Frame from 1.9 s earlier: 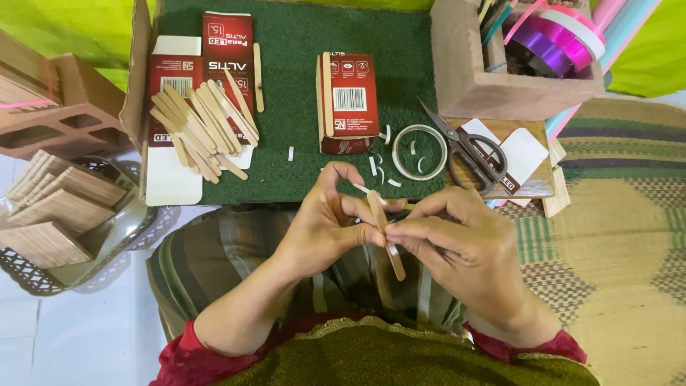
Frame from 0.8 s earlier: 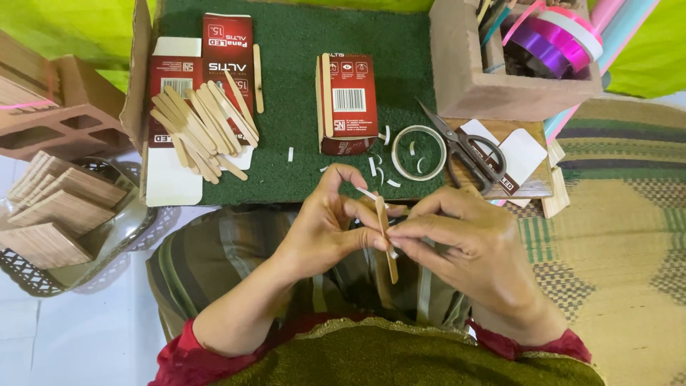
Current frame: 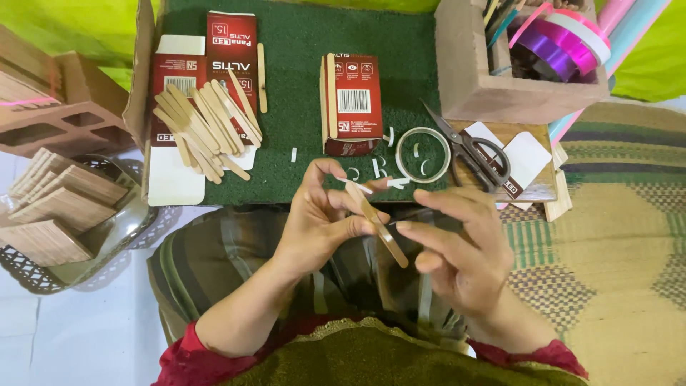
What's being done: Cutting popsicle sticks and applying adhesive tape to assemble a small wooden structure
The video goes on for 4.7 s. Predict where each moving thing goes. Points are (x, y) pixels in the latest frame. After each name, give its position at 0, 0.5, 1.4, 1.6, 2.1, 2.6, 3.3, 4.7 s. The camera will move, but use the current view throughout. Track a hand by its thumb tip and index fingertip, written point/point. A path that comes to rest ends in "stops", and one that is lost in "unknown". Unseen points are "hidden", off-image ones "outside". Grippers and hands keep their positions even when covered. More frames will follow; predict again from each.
long white tape strip: (355, 184) (357, 186) (343, 201) (344, 202) (341, 207) (338, 213) (332, 211) (343, 209)
white tape strip: (398, 182) (395, 171) (379, 163) (376, 167) (382, 171) (378, 176) (375, 171) (371, 174)
left hand: (370, 225)/(345, 183) (377, 223)/(347, 182) (381, 223)/(365, 213) (381, 220)/(374, 216) (387, 226)/(376, 226) (387, 233)/(333, 215) (378, 224)/(369, 217) (380, 235)/(334, 217)
right hand: (422, 269)/(404, 228) (399, 302)/(374, 211) (391, 227)/(394, 229) (396, 230)/(392, 225) (397, 228)/(390, 238) (393, 233)/(392, 250) (396, 233)/(378, 238) (397, 232)/(394, 254)

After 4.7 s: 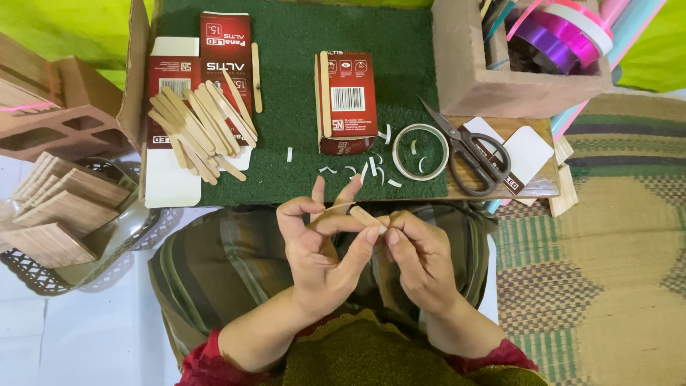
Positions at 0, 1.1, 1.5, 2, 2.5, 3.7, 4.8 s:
wooden popsicle stick: (379, 226) (375, 230) (372, 223) (373, 224) (373, 222) (375, 224) (374, 213)
white tape strip: (363, 172) (356, 170) (354, 172) (356, 173) (357, 173) (356, 173) (358, 158)
left hand: (374, 233)/(326, 216) (366, 224)/(352, 222) (372, 226)/(364, 228) (372, 222)/(366, 227) (370, 221)/(364, 227) (372, 221)/(344, 216) (372, 202)/(363, 209)
right hand: (391, 230)/(389, 252) (382, 235)/(374, 251) (389, 235)/(385, 233) (389, 237)/(382, 231) (382, 234)/(383, 230) (383, 232)/(387, 234) (380, 224)/(389, 214)

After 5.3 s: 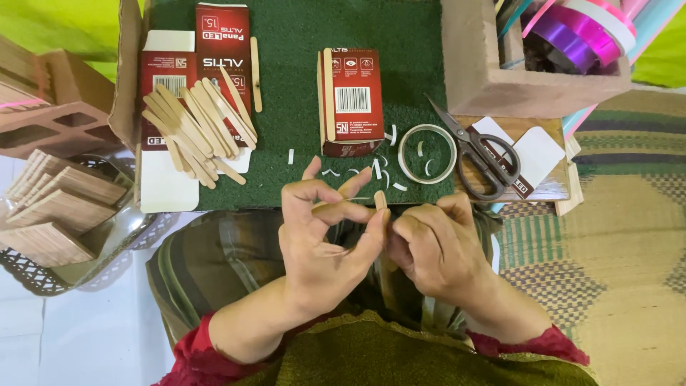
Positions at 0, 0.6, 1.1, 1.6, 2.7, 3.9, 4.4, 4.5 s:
wooden popsicle stick: (385, 223) (390, 231) (391, 231) (393, 237) (396, 239) (391, 231) stops
white tape strip: (373, 166) (383, 166) (383, 165) (387, 171) (392, 171) (383, 166) stops
left hand: (383, 211)/(363, 207) (384, 207)/(356, 200) (388, 210)/(380, 217) (388, 213)/(373, 217) (391, 215)/(377, 216) (386, 210)/(332, 205) stops
right hand: (390, 225)/(401, 230) (406, 241)/(411, 236) (405, 241)/(403, 229) (410, 249)/(407, 240) (434, 244)/(428, 245) (426, 234)/(414, 226) (410, 242)/(408, 235) (410, 245)/(411, 235)

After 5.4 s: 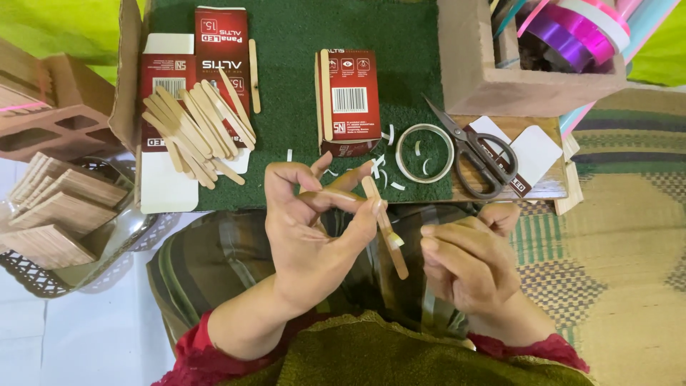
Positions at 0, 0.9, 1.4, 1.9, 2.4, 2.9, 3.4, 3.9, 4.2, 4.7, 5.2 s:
wooden popsicle stick: (385, 227) (383, 225) (383, 220) (368, 200) (352, 181) (346, 175) (341, 175) (341, 166) (349, 159) (353, 109) (351, 99)
long white tape strip: (334, 192) (336, 194) (328, 190) (312, 169) (298, 152) (301, 153) (300, 154) (296, 144) (299, 132) (279, 25) outside
white tape strip: (378, 162) (372, 160) (363, 153) (347, 139) (334, 123) (327, 122) (323, 123) (321, 115) (321, 106) (303, 26) hidden
small tape piece with white backing: (393, 240) (391, 235) (392, 237) (389, 227) (399, 181) (396, 179) (394, 177) (391, 175) (391, 175) hidden hidden
left hand: (376, 204)/(321, 194) (375, 202)/(318, 197) (373, 197)/(355, 198) (356, 173)/(351, 182) (339, 159)/(295, 147) (337, 163)/(292, 145) (334, 163)/(282, 160) (332, 150)/(287, 143) (336, 138)/(332, 146) (335, 65)/(271, 29) (341, 41)/(303, 0)
right hand: (432, 249)/(428, 243) (402, 250)/(415, 232) (412, 246)/(403, 244) (421, 236)/(402, 235) (415, 201)/(420, 189) (388, 168)/(397, 165) (382, 171)/(403, 143) (405, 165)/(404, 160) (363, 194)/(380, 192) (363, 166)/(375, 160) (351, 154)/(358, 129)

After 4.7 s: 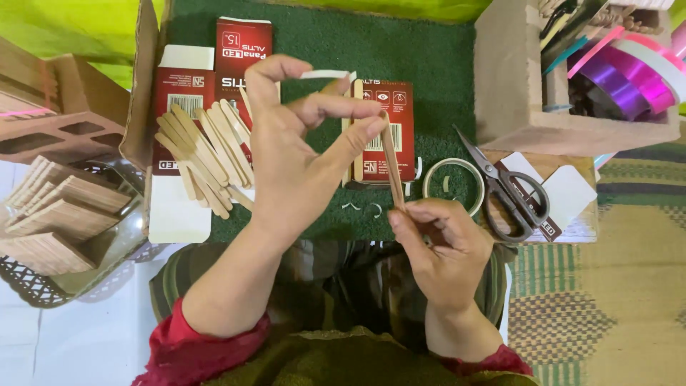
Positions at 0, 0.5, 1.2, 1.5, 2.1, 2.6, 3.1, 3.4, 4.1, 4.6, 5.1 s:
wooden popsicle stick: (392, 161) (387, 147) (374, 132) (373, 133) stops
long white tape strip: (325, 74) (353, 33) (357, 29) (356, 28) (352, 27) (352, 31) stops
left hand: (381, 120)/(315, 80) (381, 79)/(344, 34) (363, 48)/(355, 33) (362, 51)/(354, 30) (374, 83)/(350, 30) (373, 88)/(350, 32) stops
right hand: (393, 214)/(407, 210) (381, 200)/(392, 176) (365, 181)/(373, 170) (362, 182)/(372, 171) (364, 182)/(373, 169) (363, 181)/(368, 170) (362, 177)/(368, 170) (362, 179)/(367, 171) (364, 176)/(366, 174) (358, 181)/(365, 168) (344, 196)/(360, 166)

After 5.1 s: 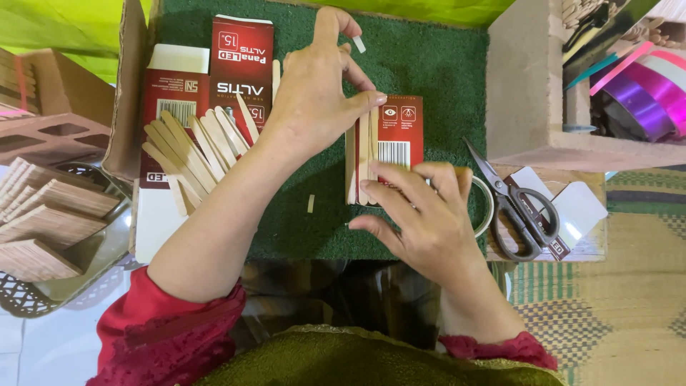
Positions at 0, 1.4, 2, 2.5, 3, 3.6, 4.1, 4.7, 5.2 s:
wooden popsicle stick: (373, 148) (370, 145) (373, 135) (373, 124) (370, 147) stops
wooden popsicle stick: (249, 119) (249, 119) (249, 119) (249, 119) (249, 119) (260, 143) (284, 211) (390, 260) (407, 289)
long white tape strip: (358, 43) (351, 51) (309, 99) (259, 229) (210, 259) (189, 250) (208, 240) (383, 310) (416, 300)
white tape strip: hidden hidden hidden (292, 265) (251, 297) (235, 279) (281, 291) outside (382, 385)
left hand: (379, 98)/(356, 45) (378, 119)/(352, 56) (332, 163)/(301, 105) (277, 275)/(255, 228) (241, 302)/(204, 269) (222, 290)/(182, 262) (259, 290)/(204, 250) (369, 353)/(372, 305) (400, 338)/(417, 307)
right hand: (349, 223)/(367, 189) (356, 213)/(367, 170) (350, 202)/(370, 163) (338, 186)/(363, 172) (258, 179)/(268, 173) (275, 176)/(269, 150) (305, 257)/(299, 229) (406, 294)/(401, 268) (424, 310)/(417, 295)

